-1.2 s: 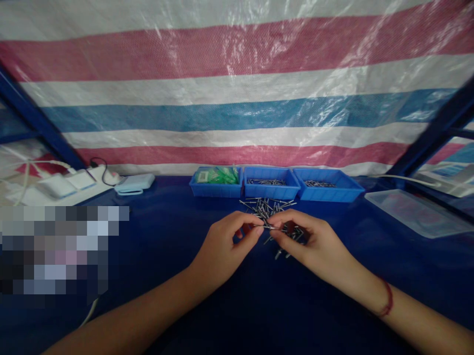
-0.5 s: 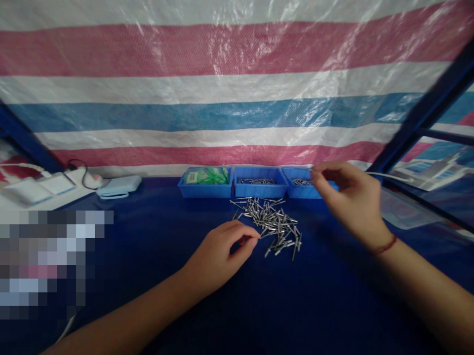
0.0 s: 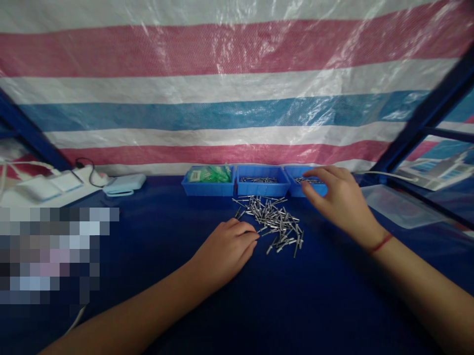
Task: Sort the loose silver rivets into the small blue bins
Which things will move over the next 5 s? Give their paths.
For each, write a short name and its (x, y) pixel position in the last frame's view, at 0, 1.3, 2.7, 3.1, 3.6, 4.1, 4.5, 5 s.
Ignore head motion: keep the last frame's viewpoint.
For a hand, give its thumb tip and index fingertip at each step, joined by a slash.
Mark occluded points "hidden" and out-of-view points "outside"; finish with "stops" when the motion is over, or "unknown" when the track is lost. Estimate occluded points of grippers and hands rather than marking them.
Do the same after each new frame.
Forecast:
silver rivet: (261, 232) (256, 224) (312, 168) hidden hidden hidden hidden hidden
pile of silver rivets: (273, 220) (273, 220) (273, 220) (273, 220) (266, 222) (273, 225) (267, 222) (261, 219)
left hand: (256, 241)/(261, 242) (250, 226)/(252, 225) (257, 239)/(264, 232) (250, 230)/(246, 210) (254, 236)/(252, 215) (263, 246)/(268, 240) (250, 234)/(249, 229) (246, 232)/(245, 233)
right hand: (303, 183)/(302, 179) (260, 229)/(253, 232) (315, 174)/(314, 171) (271, 209)/(271, 204) (257, 229)/(255, 214) (270, 202)/(261, 208) (273, 201)/(268, 209) (272, 202)/(268, 208)

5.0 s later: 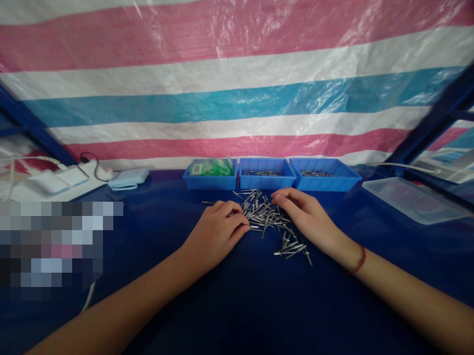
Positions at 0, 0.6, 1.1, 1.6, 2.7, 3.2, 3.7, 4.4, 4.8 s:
silver rivet: hidden (252, 228) (257, 220) (258, 222) (262, 215) (322, 161) hidden hidden hidden
silver rivet: (208, 203) (216, 197) (208, 210) stops
left hand: (248, 226)/(247, 228) (248, 228)/(248, 230) (253, 221)/(255, 221) (252, 220)/(255, 217) (249, 218)/(253, 217) (256, 237)/(254, 230) (251, 222)/(254, 222) (261, 228)/(267, 229) (255, 225)/(257, 221)
right hand: (275, 196)/(271, 202) (274, 198)/(270, 201) (262, 225)/(254, 231) (260, 228)/(258, 238) (269, 220)/(265, 222) (326, 164)/(327, 163) (273, 212)/(269, 208) (265, 223)/(261, 224) (265, 221)/(260, 222)

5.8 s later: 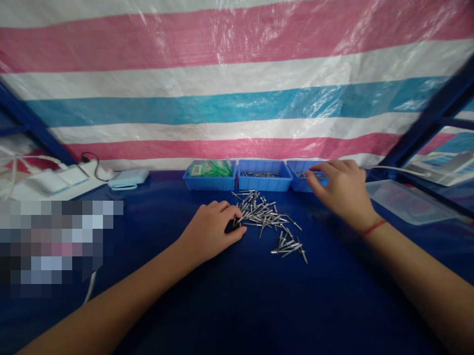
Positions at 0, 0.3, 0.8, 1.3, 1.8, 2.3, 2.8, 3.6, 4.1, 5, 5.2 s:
silver rivet: hidden hidden (239, 219) (250, 220) (253, 220) (254, 219) (257, 222) hidden hidden hidden hidden
silver rivet: hidden hidden hidden hidden hidden hidden hidden hidden (235, 219) (259, 220) (258, 219)
left hand: (243, 228)/(239, 221) (241, 223)/(238, 222) (235, 221)/(239, 220) (250, 224)/(252, 204) (249, 217)/(252, 218) (250, 218)/(253, 217) (254, 223)/(257, 227) (240, 226)/(234, 220) (232, 219)/(230, 221) (256, 223)/(257, 227) (256, 226)/(260, 230)
right hand: (308, 175)/(310, 173) (278, 200)/(276, 196) (264, 219)/(262, 218) (255, 227)/(248, 233) (256, 225)/(249, 229) (258, 221)/(252, 222) (263, 222)/(262, 226) (283, 190)/(283, 186) (271, 205)/(269, 201) (261, 220)/(258, 219) (262, 220)/(259, 220)

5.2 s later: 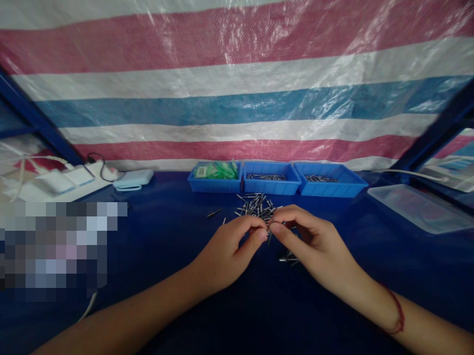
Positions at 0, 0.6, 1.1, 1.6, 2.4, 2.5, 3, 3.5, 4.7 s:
silver rivet: (268, 226) (263, 229) (301, 175) hidden hidden hidden hidden hidden hidden
silver rivet: (224, 221) hidden hidden (219, 215) (262, 231) (262, 229) (264, 229) (265, 231) hidden
silver rivet: (214, 213) (214, 213) (214, 213) (214, 213) hidden hidden hidden hidden (228, 223)
left hand: (266, 233)/(270, 237) (263, 232)/(263, 231) (245, 212)/(247, 207) (215, 214)/(216, 218) (263, 235)/(267, 239) (266, 236)/(268, 238) (268, 237)/(270, 239) (266, 237)/(264, 237) (229, 226)/(224, 228)
right hand: (273, 227)/(270, 227) (277, 229)/(273, 229) (312, 184)/(308, 190) (317, 182)/(320, 176) (267, 232)/(263, 232) (267, 231)/(262, 232) (268, 234)/(265, 237) (268, 232)/(264, 233) (309, 186)/(304, 185)

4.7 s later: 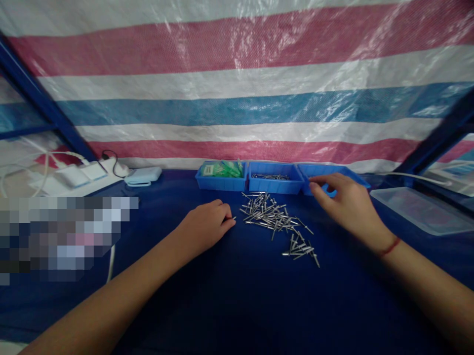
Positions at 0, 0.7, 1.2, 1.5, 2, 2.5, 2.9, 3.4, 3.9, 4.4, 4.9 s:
silver rivet: (233, 218) (259, 208) (269, 217) (271, 219) (266, 221) (295, 179) hidden hidden hidden hidden hidden
pile of silver rivets: (274, 218) (274, 218) (274, 218) (274, 218) (274, 218) (274, 218) (274, 218) (272, 214) (270, 214) (262, 207) (262, 207)
left hand: (234, 221)/(229, 223) (256, 206)/(260, 208) (269, 221)/(264, 223) (272, 225)/(273, 223) (269, 226)/(266, 223) (259, 215)/(255, 203) (254, 222)/(260, 217) (331, 290)/(335, 270) (271, 234)/(273, 234) (267, 218)/(265, 217) (272, 225)/(275, 220)
right hand: (311, 185)/(307, 184) (273, 228)/(265, 226) (276, 222)/(270, 221) (277, 222)/(273, 224) (276, 222)/(273, 223) (302, 189)/(297, 195) (325, 177)/(326, 180) (299, 194)/(296, 196) (289, 205)/(285, 207) (270, 230)/(265, 223) (276, 220)/(274, 217)

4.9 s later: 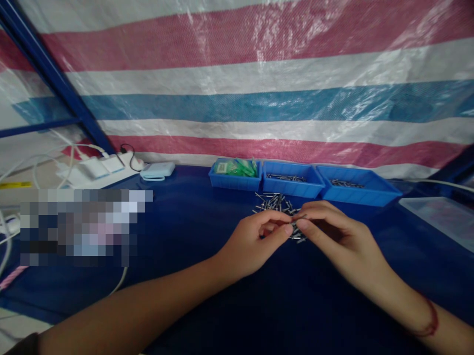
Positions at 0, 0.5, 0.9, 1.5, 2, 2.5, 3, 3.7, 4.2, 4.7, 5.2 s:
silver rivet: (295, 221) (295, 220) (294, 222) (286, 222) (313, 184) hidden hidden hidden hidden hidden hidden
silver rivet: hidden hidden hidden hidden hidden hidden (275, 222) (285, 220) stops
left hand: (293, 229)/(295, 224) (293, 228)/(297, 225) (292, 230)/(293, 227) (288, 228)/(287, 224) (285, 219)/(277, 206) (275, 227)/(278, 224) (274, 223)/(273, 227) (283, 219)/(284, 224) (288, 225)/(289, 224) (289, 225)/(290, 228) (281, 220)/(285, 222)
right hand: (298, 225)/(295, 221) (299, 226)/(297, 223) (299, 227)/(294, 223) (298, 225)/(296, 221) (326, 194)/(320, 199) (333, 190)/(332, 190) (304, 216)/(301, 211) (292, 237)/(282, 232) (289, 235)/(278, 231) (289, 234)/(283, 236) (291, 228)/(290, 231)

